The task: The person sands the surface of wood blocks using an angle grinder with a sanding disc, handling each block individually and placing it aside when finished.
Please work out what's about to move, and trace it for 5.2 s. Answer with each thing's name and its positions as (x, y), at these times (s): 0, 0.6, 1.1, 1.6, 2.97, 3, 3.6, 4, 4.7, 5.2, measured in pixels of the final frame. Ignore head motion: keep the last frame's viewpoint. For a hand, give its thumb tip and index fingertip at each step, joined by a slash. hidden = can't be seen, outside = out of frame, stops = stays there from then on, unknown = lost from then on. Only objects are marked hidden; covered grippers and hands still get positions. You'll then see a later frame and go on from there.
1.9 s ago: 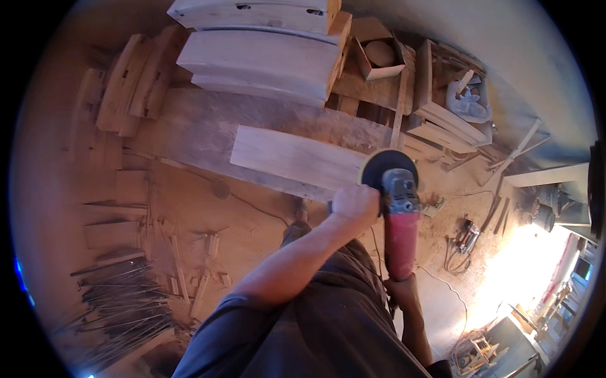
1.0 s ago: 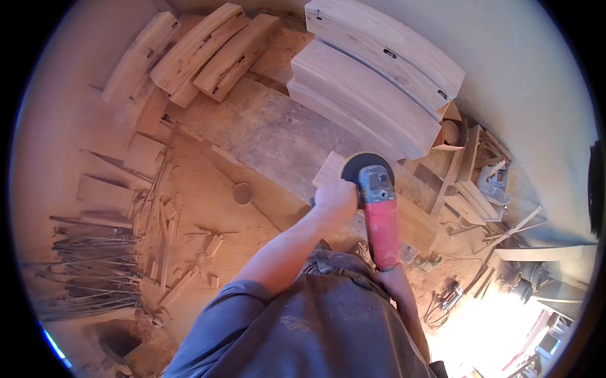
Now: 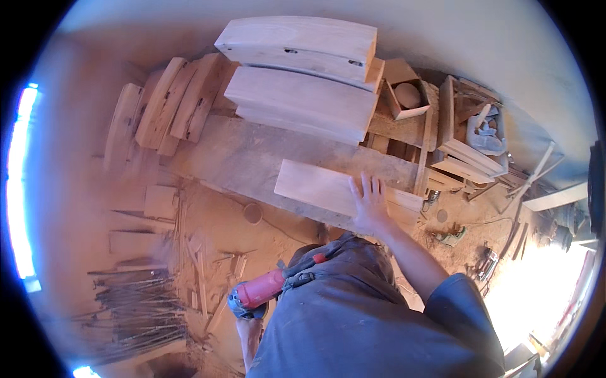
red angle grinder with sanding disc: (259, 290) (271, 299) (276, 289) (279, 294) (345, 219) (353, 219) (323, 211) (404, 234) (381, 219) (368, 221)
long pale wood block with slots: (347, 194) (346, 197) (349, 195) (352, 174) (356, 201) stops
left hand: (255, 307)/(255, 309) (272, 321)/(273, 323) (273, 316)/(274, 317) (280, 323)/(281, 324) (307, 235)/(303, 231) (314, 233)/(310, 230) (301, 217)/(291, 210) (375, 237)/(369, 231) (346, 222)/(344, 220) (329, 221)/(328, 219)
right hand: (358, 214)/(354, 179) (363, 191)/(366, 174) (371, 205)/(373, 168) (390, 202)/(379, 165) (369, 273)/(376, 266) (376, 273)/(383, 268) (350, 268)/(353, 259) (403, 297)/(406, 295) (389, 285)/(394, 287) (374, 286)/(381, 288)

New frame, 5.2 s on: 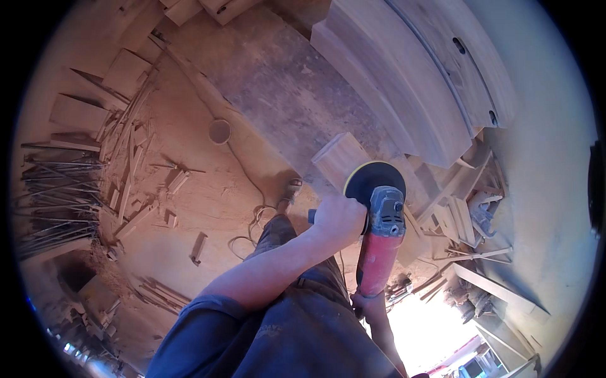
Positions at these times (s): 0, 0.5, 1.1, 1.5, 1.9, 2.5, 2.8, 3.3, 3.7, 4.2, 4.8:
red angle grinder with sanding disc: (383, 235) (366, 218) (399, 282) (368, 255) (386, 287) (330, 221) (364, 280) (347, 200) (359, 215) (372, 238) (394, 266)
left hand: (351, 218)/(348, 214) (329, 206)/(326, 201) (387, 268)/(383, 265) (351, 255)/(345, 245) (371, 279)/(366, 274) (314, 222)/(301, 212) (341, 265)/(340, 260) (319, 192)/(312, 184) (326, 194)/(321, 189) (358, 224)/(355, 214) (385, 253)/(384, 246)
right hand: (351, 293)/(355, 297) (342, 286)/(344, 280) (361, 324)/(361, 326) (352, 310)/(353, 304) (356, 329)/(354, 326) (328, 290)/(330, 284) (325, 319)/(327, 321) (324, 269)/(330, 268) (326, 276)/(331, 272) (342, 295)/(341, 288) (356, 314)/(355, 309)

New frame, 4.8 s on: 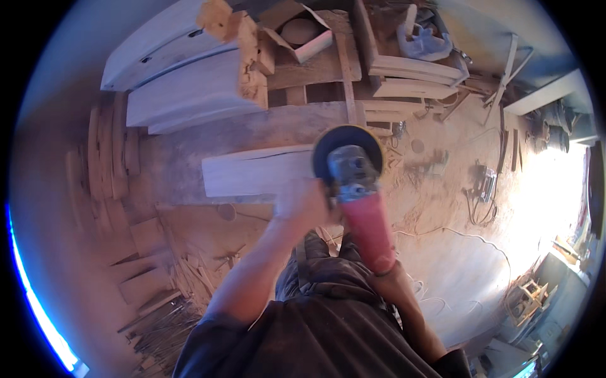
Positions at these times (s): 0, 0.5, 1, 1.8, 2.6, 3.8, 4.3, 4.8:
red angle grinder with sanding disc: (360, 198) (388, 219) (385, 193) (361, 196) (263, 185) (232, 183) (221, 251) (244, 289)
long pale wood block with slots: (289, 170) (289, 170) (289, 170) (289, 170) (289, 170) (289, 170) (289, 170) (298, 145)
left hand: (319, 201)/(314, 196) (346, 214)/(341, 208) (341, 186)/(340, 185) (318, 191)/(320, 189) (233, 197)/(231, 193) (212, 201)/(210, 198) (210, 279)/(210, 279) (250, 318)/(253, 320)
right hand: (369, 275)/(374, 268) (380, 287)/(384, 278) (373, 276)/(377, 281) (358, 278)/(363, 274) (300, 252)/(309, 245) (271, 246)/(286, 242) (255, 235)/(257, 204) (297, 162)/(285, 127)

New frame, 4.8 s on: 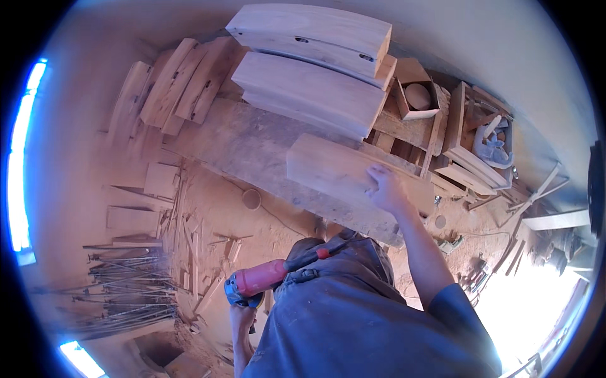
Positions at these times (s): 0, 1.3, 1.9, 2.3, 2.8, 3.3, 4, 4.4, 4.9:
red angle grinder with sanding disc: (259, 277) (272, 247) (351, 216) (338, 211) (325, 202) (317, 205) (319, 217) (317, 212) (384, 238)
long pale wood block with slots: (359, 178) (355, 202) stops
left hand: (253, 305)/(254, 308) (248, 271)/(246, 269) (311, 227)/(308, 222) (301, 223)/(299, 213) (307, 303)/(313, 297) (294, 356)/(297, 355) (285, 235)/(280, 222) (287, 222)/(283, 215) (362, 242)/(352, 235)
right hand: (370, 196)/(374, 165) (357, 238)/(358, 205) (365, 280)/(373, 278) (357, 275)/(369, 265) (357, 257)/(369, 231) (351, 260)/(360, 241) (345, 274)/(357, 260) (336, 272)/(346, 262) (385, 299)/(391, 297)

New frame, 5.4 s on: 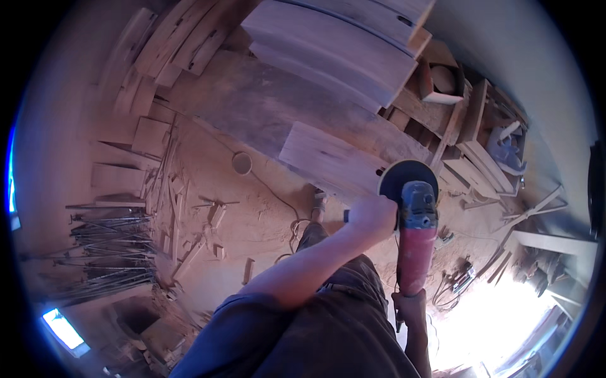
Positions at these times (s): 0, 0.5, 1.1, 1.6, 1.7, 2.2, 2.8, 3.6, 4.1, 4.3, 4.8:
red angle grinder with sanding disc: (418, 228) (340, 170) (330, 188) (400, 236) (415, 246) (360, 224) (373, 250) (402, 245) (378, 229) (418, 253) (378, 219)
left hand: (385, 219)/(384, 216) (300, 172)/(299, 169) (296, 190)/(291, 178) (374, 228)/(369, 218) (390, 238)/(386, 228) (339, 228)/(334, 215) (359, 252)/(352, 242) (382, 236)/(377, 227) (360, 225)/(357, 216) (395, 233)/(392, 226) (346, 206)/(341, 195)
right hand: (395, 295)/(399, 300) (346, 252)/(357, 255) (335, 256)/(346, 249) (381, 297)/(384, 298) (389, 306)/(392, 308) (376, 289)/(378, 285) (375, 309)/(380, 302) (387, 303)/(390, 300) (379, 293)/(382, 289) (386, 308)/(387, 307) (365, 283)/(368, 282)

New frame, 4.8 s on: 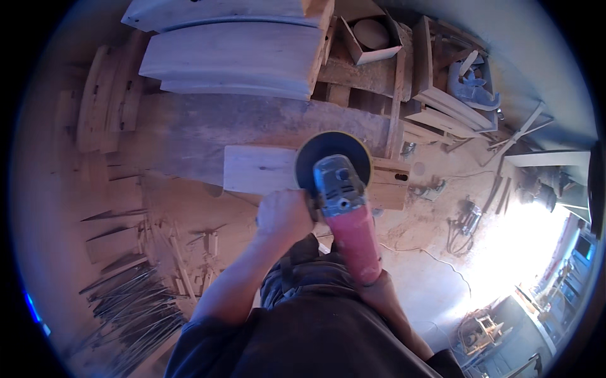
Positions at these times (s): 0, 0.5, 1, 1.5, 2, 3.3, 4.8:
red angle grinder with sanding disc: (347, 213) (263, 198) (397, 233) (392, 234) (254, 218) (366, 194) (256, 291)
long pale wood block with slots: (294, 171) (294, 171) (294, 171) (294, 171) (294, 171) (294, 171) (315, 126)
left hand: (307, 214)/(298, 204) (234, 211)/(229, 205) (358, 230)/(354, 230) (352, 234)/(349, 232) (230, 232)/(227, 228) (327, 207)/(320, 199) (255, 320)/(258, 325)
right hand: (357, 279)/(361, 275) (307, 259)/(315, 247) (383, 297)/(389, 296) (386, 298)/(391, 301) (309, 270)/(317, 258) (382, 271)/(387, 266) (359, 150)/(351, 101)

